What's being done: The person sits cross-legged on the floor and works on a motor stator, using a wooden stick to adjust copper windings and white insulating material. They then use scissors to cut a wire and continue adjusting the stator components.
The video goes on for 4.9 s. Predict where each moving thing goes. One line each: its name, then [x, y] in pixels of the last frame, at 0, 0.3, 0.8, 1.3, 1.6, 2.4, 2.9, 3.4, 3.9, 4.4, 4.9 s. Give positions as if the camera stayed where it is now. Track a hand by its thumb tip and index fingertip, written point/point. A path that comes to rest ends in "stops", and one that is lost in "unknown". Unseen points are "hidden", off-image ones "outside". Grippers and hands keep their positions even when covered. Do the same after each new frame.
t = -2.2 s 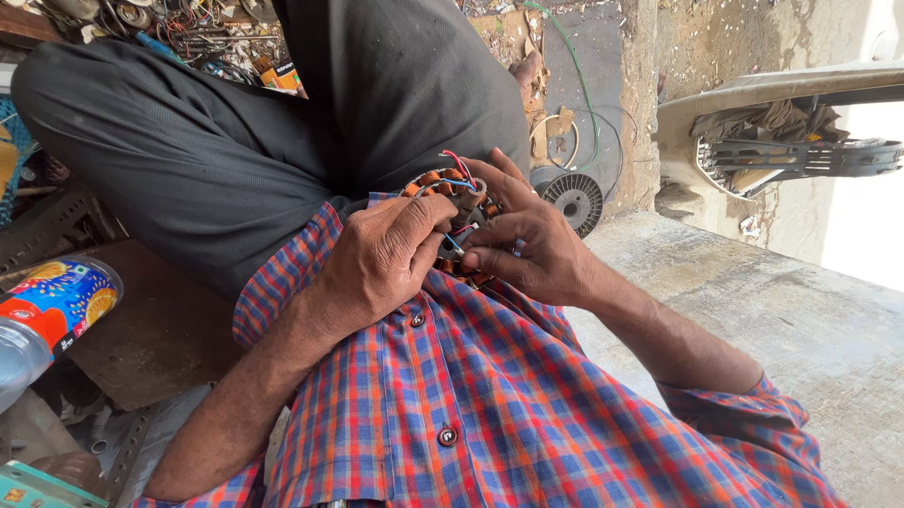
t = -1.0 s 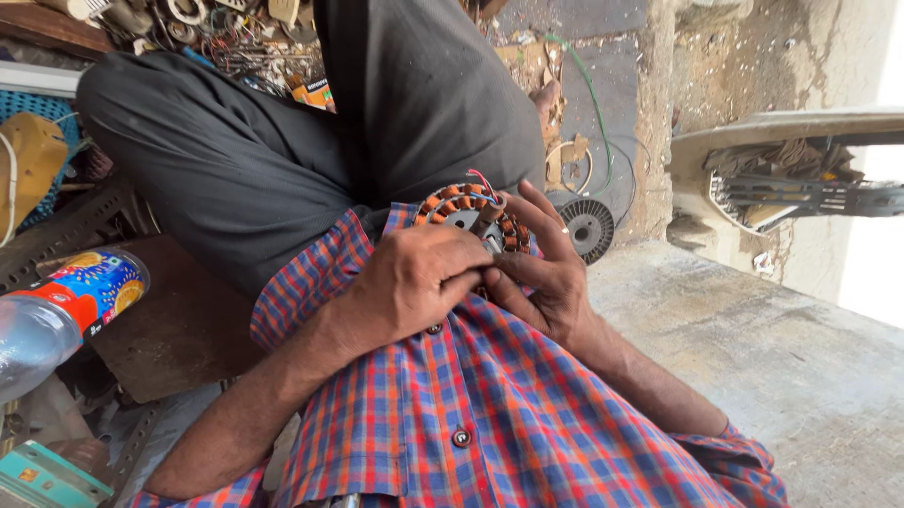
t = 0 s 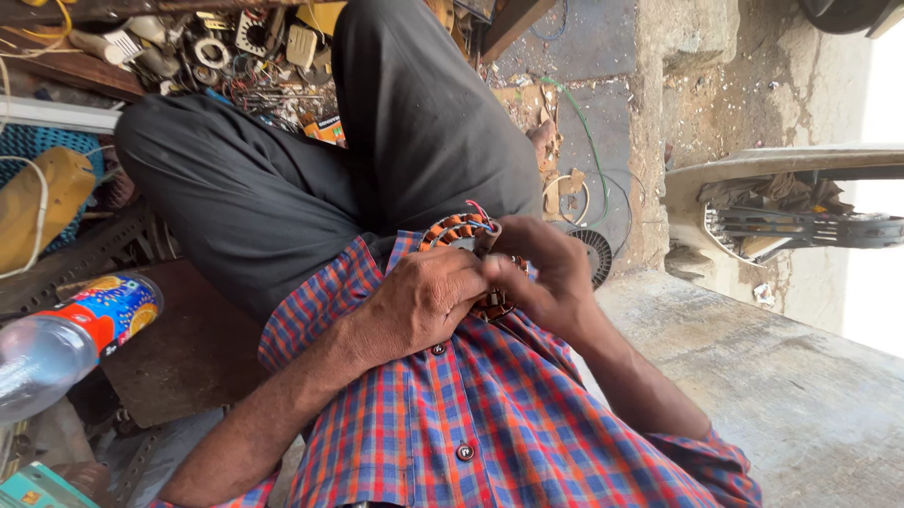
copper-wound motor stator: [472, 247] [477, 258] [467, 246] [470, 236] [474, 198] [508, 281] [493, 287] [501, 294] [500, 283] stops
white insulating sleeve piece: hidden hidden outside outside outside [544, 302] [530, 309] [534, 308] [533, 303] [542, 307] [535, 303]
left hand: [483, 289]/[485, 287] [487, 281]/[490, 276] outside outside [268, 9]/outside [538, 326]/[534, 301] [524, 324]/[525, 317] [528, 312]/[528, 300] stops
right hand: [496, 257]/[495, 236] [485, 216]/[473, 215] [506, 226]/[485, 214] [498, 227]/[489, 206] [499, 149]/[489, 159] [547, 347]/[551, 304] [540, 321]/[545, 306] [557, 307]/[566, 306] [537, 312]/[538, 301] [560, 298]/[562, 282] [551, 302]/[557, 290]

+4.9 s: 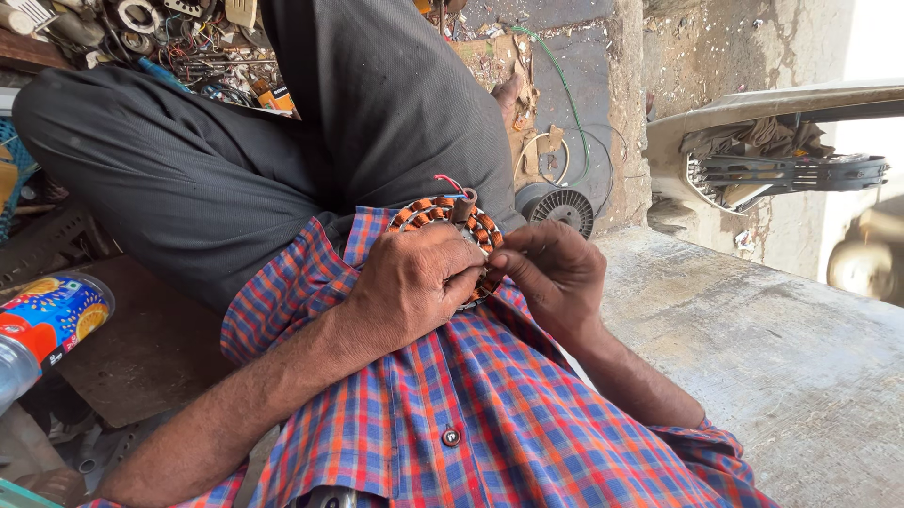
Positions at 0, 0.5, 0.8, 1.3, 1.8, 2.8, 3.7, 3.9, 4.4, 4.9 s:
copper-wound motor stator: [449, 237] [447, 235] [449, 239] [456, 256] [454, 257] [463, 253] [469, 254] [470, 253] [463, 247] [462, 250]
left hand: [483, 270]/[479, 258] [482, 272]/[477, 263] [477, 263]/[476, 240] [455, 261]/[444, 223] [455, 253]/[448, 193] [471, 271]/[467, 262] [470, 268]/[466, 263] [473, 264]/[470, 256] [480, 277]/[478, 260] [473, 270]/[476, 260]
right hand: [502, 255]/[508, 242] [497, 261]/[504, 249] [495, 273]/[494, 255] [505, 257]/[502, 245] [475, 267]/[475, 254] [486, 284]/[496, 275] [503, 280]/[507, 253] [492, 276]/[491, 258] [490, 278]/[507, 265] [485, 296]/[480, 283]

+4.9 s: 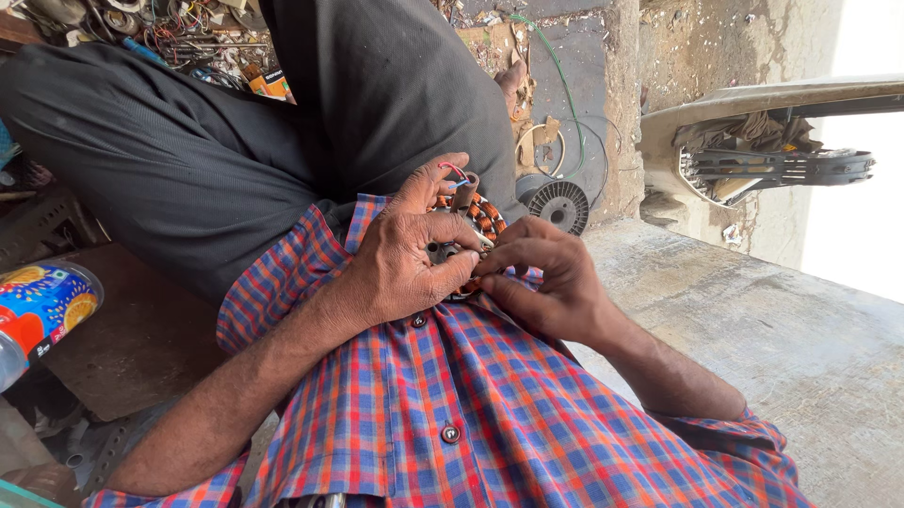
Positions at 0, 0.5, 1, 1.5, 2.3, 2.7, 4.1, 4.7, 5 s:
left hand: [474, 258]/[477, 248] [487, 273]/[484, 255] [490, 279]/[484, 262] [497, 276]/[487, 268] stops
right hand: [486, 285]/[481, 271] [499, 265]/[505, 252] [496, 264]/[503, 250] [505, 258]/[512, 244] [513, 279]/[504, 260] [503, 289]/[499, 270] [510, 277]/[511, 283] [520, 278]/[510, 266] [514, 280]/[508, 267]

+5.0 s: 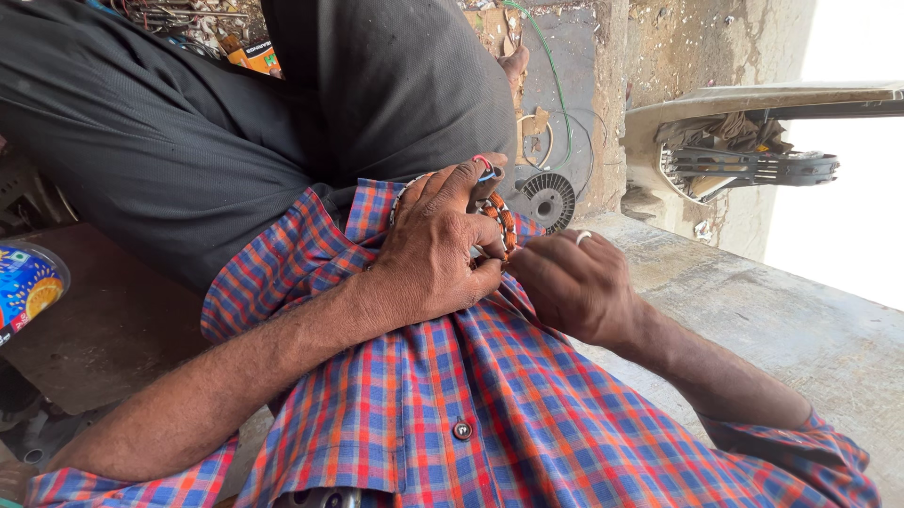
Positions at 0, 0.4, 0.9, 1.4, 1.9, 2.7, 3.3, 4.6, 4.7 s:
right hand: [517, 271]/[513, 257] [519, 277]/[530, 245] [525, 266]/[531, 242] [520, 275]/[525, 254] [520, 274]/[526, 256] [532, 268]/[535, 247] [514, 274]/[514, 259] [521, 278]/[530, 255] [516, 275]/[524, 257]

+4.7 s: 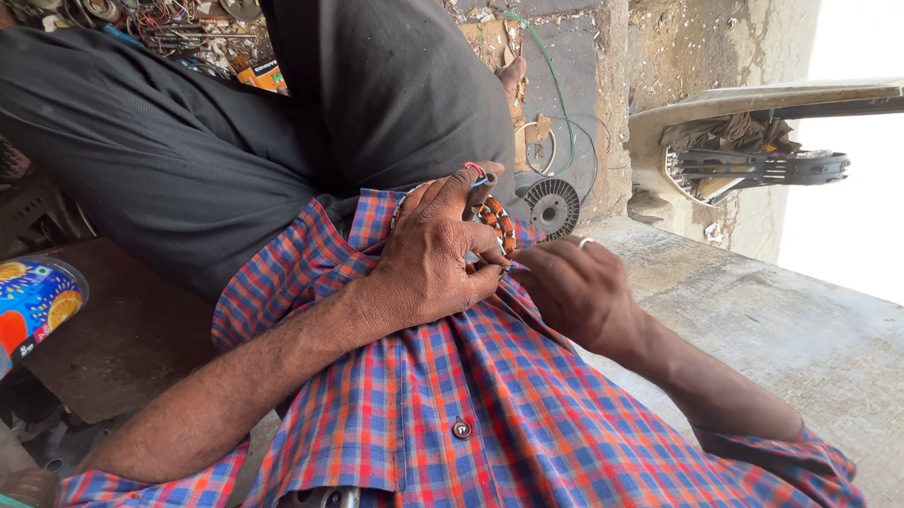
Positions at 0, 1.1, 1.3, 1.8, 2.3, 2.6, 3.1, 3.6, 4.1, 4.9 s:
copper-wound motor stator: [480, 226] [460, 223] [464, 232] [466, 229] [469, 230] [470, 230] [469, 227] [469, 226] [464, 231] [469, 250]
left hand: [497, 271]/[489, 267] [479, 258]/[486, 249] [476, 255]/[491, 247] [479, 260]/[490, 249] [476, 258]/[488, 252] [481, 261]/[495, 254] [492, 268]/[499, 254] [477, 242]/[496, 224] [467, 240]/[476, 212] [498, 217]/[502, 184]
right hand: [516, 280]/[523, 262] [512, 269]/[511, 259] [496, 265]/[514, 267] [510, 286]/[494, 267] [501, 282]/[495, 271] [500, 277]/[499, 268] [502, 274]/[499, 262] [494, 260]/[487, 250] [479, 275]/[471, 261] [479, 294]/[468, 258]

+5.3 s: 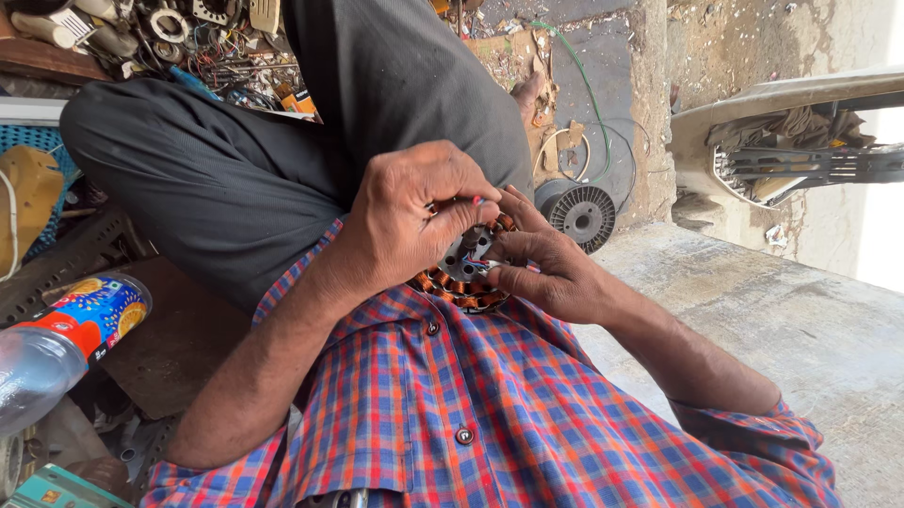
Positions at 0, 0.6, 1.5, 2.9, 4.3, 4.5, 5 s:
copper-wound motor stator: [468, 260] [485, 185] [488, 201] [359, 228] [321, 188] stops
white insulating sleeve piece: hidden hidden [505, 232] hidden [340, 201] stops
left hand: [503, 207]/[499, 196] [539, 253]/[525, 233] [498, 227]/[501, 219] [343, 188]/[336, 193] outside outside outside
right hand: [488, 279]/[482, 279] [493, 232]/[494, 209] [520, 234]/[525, 207] [374, 252]/[374, 237] outside outside outside

